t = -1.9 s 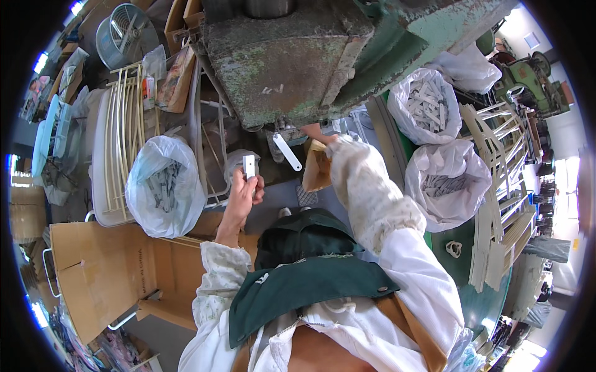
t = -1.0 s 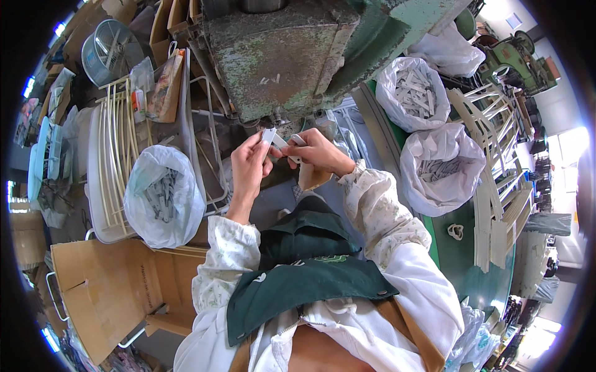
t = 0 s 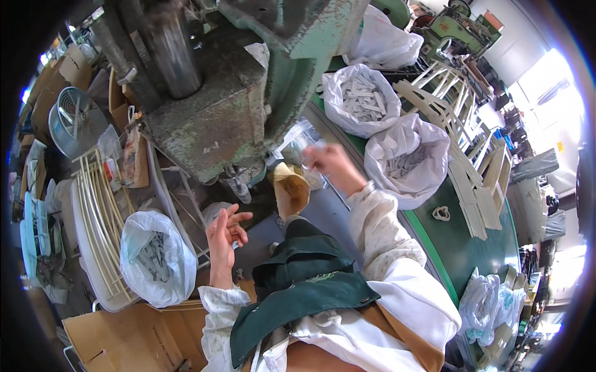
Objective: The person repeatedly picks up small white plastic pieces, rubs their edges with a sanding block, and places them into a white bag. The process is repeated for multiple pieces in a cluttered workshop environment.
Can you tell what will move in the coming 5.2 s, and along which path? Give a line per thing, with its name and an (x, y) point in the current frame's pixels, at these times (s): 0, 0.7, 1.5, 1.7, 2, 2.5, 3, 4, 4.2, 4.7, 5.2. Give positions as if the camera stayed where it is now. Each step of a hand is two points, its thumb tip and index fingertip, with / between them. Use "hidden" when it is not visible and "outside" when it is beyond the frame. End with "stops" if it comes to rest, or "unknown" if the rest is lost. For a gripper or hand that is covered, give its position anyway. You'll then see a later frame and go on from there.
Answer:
white plastic bag of grey strips: (157, 259) (157, 259) (157, 259) (157, 259) (157, 259) (157, 259) (157, 259) (157, 259) (157, 259) (157, 259) (127, 277)
white round-ended strip: (261, 182) (247, 181) (256, 187) (256, 187) (256, 187) (256, 189) (254, 187) (258, 181) (322, 137) hidden hidden
white square-ended strip: hidden hidden hidden hidden (185, 235) (221, 196) (239, 187) (239, 189) (307, 128) hidden hidden
left hand: (227, 209)/(242, 207) (253, 217)/(259, 212) (174, 240)/(172, 241) (162, 256)/(162, 259) (181, 245)/(190, 242) (217, 205)/(228, 197) (242, 194)/(246, 196) (231, 196)/(242, 197) (223, 215)/(235, 211) (190, 286)/(188, 290) (164, 272)/(165, 270)
right hand: (315, 151)/(312, 157) (246, 180)/(248, 195) (263, 144)/(264, 146) (260, 151)/(260, 154) (253, 175)/(253, 177) (251, 182)/(256, 183) (257, 195)/(265, 200) (265, 188)/(269, 198) (327, 139)/(322, 146) (282, 217)/(274, 214) (150, 231)/(144, 221)

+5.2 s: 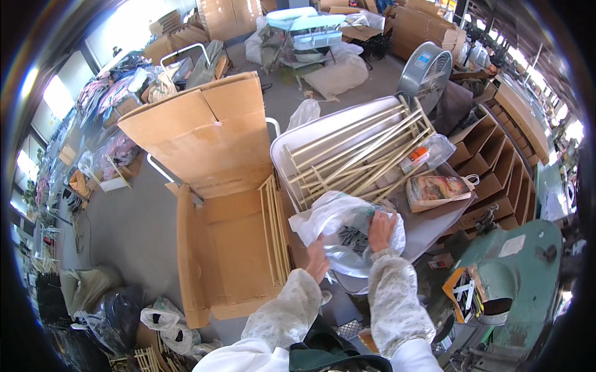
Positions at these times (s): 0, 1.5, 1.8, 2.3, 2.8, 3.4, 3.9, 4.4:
left hand: (321, 232)/(322, 230) (320, 222)/(322, 221) (319, 223)/(330, 218) (327, 222)/(311, 216) (309, 229)/(316, 227) (314, 224)/(323, 224) (331, 220)/(324, 210) (328, 203)/(331, 203)
right hand: (368, 220)/(377, 213) (378, 214)/(379, 213) (384, 213)/(391, 201) (344, 256)/(349, 249) (355, 272)/(359, 251) (363, 219)/(370, 204) (363, 241)/(366, 237) (336, 234)/(341, 226)

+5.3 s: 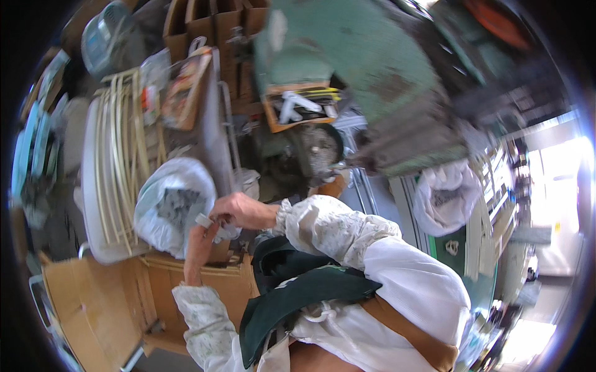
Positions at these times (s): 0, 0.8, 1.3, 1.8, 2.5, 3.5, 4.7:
white square-ended strip: hidden (374, 223) (378, 226) (372, 222) (381, 220) (366, 209) (323, 176)
white square-ended strip: hidden (368, 223) (372, 227) (366, 225) (375, 221) (359, 213) (311, 182)
white round-ended strip: hidden hidden hidden hidden hidden (387, 203) (344, 185)
bunch of white round-ended strips: hidden hidden hidden hidden (443, 192) (390, 216) hidden
left hand: (216, 223)/(219, 225) (371, 222)/(369, 234) (376, 226)/(373, 237) (373, 225)/(369, 236) (384, 222)/(378, 233) (372, 211)/(372, 214) (336, 175)/(333, 173)
right hand: (228, 217)/(214, 213) (443, 201)/(443, 194) (431, 201)/(427, 185) (434, 199)/(434, 194) (443, 195)/(442, 196) (384, 211)/(378, 213) (316, 147)/(319, 143)

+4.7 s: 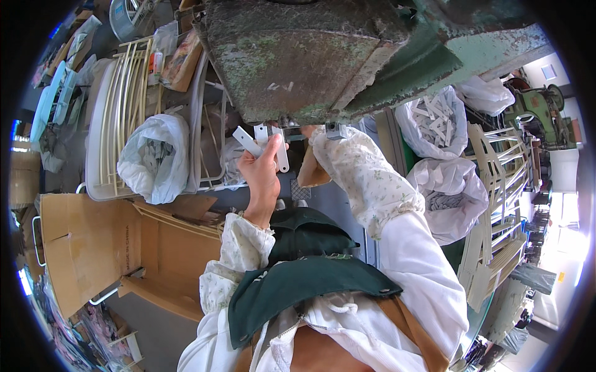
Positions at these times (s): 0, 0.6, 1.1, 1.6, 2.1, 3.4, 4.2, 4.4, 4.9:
white square-ended strip: (262, 137) (263, 146) (260, 160) (256, 157) (272, 143) (269, 142) hidden hidden hidden
white square-ended strip: (247, 141) (249, 152) (246, 159) (239, 153) (256, 132) (251, 139) (250, 148) (262, 138) (252, 143)
white round-ended strip: hidden hidden hidden hidden (298, 138) (306, 142) (287, 135) (287, 134) (284, 149)
left hand: (276, 138)/(275, 136) (271, 149)/(273, 148) (262, 160)/(270, 155) (256, 158)/(266, 156) (270, 140)/(280, 145) (263, 147)/(267, 155) (270, 148)/(273, 152) (282, 138)/(279, 146) (276, 142)/(272, 146)
right hand: (294, 118)/(298, 114) (290, 111)/(291, 107) (305, 122)/(302, 114) (281, 125)/(282, 131) (286, 149)/(290, 149) (292, 152)/(293, 160) (297, 142)/(292, 144) (294, 140)/(290, 144) (296, 118)/(298, 113)

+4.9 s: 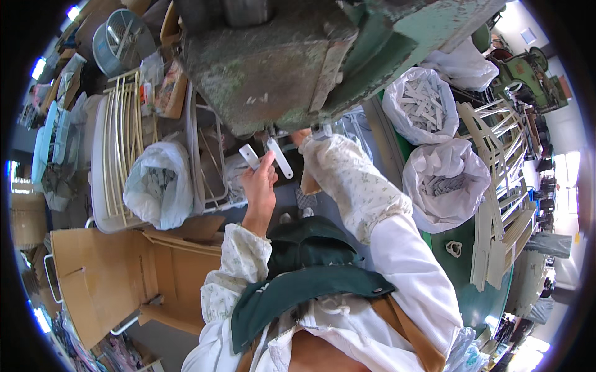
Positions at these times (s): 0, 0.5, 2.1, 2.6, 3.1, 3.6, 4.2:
white square-ended strip: (250, 156) (262, 154) (265, 150) (267, 148) (266, 148) (262, 148) hidden
bunch of white round-ended strips: hidden hidden (301, 154) (301, 152) (301, 155) (304, 153) (376, 161)
left hand: (273, 152)/(270, 157) (264, 163)/(272, 160) (258, 158)/(264, 166) (257, 160)/(264, 166) (258, 159)/(262, 165) (255, 156)/(261, 161) (313, 185)/(317, 175)
right hand: (290, 127)/(291, 121) (289, 125)/(291, 116) (285, 162)/(287, 172) (289, 159)/(288, 168) (285, 161)/(286, 172) (288, 159)/(288, 170) (388, 139)/(366, 154)

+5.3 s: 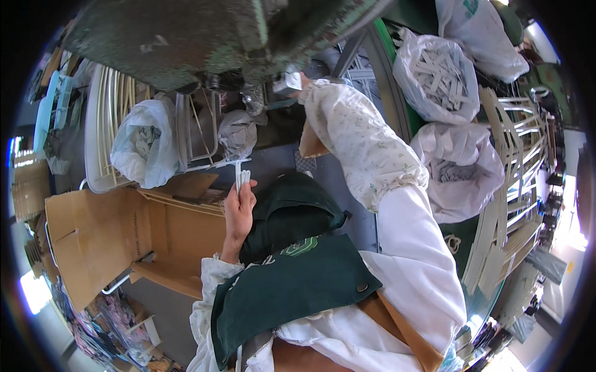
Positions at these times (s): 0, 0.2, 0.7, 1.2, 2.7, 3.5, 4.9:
bunch of white round-ended strips: (242, 179) (257, 163) (292, 144) (293, 89) (331, 124) hidden (297, 83)
white round-ended strip: hidden hidden hidden (283, 84) (301, 106) (301, 106) (288, 104)
few white square-ended strips: hidden hidden hidden hidden hidden (160, 135) (244, 123)
left hand: (246, 185)/(255, 185) (261, 169)/(270, 167) (300, 152)/(312, 153) (287, 140)/(291, 140) (157, 126)/(155, 125) (144, 124)/(150, 129) (245, 105)/(254, 107)
right hand: (280, 86)/(273, 81) (297, 73)/(292, 69) (282, 136)/(280, 148) (282, 93)/(289, 101) (314, 105)/(310, 112) (320, 87)/(322, 78) (273, 93)/(287, 88)

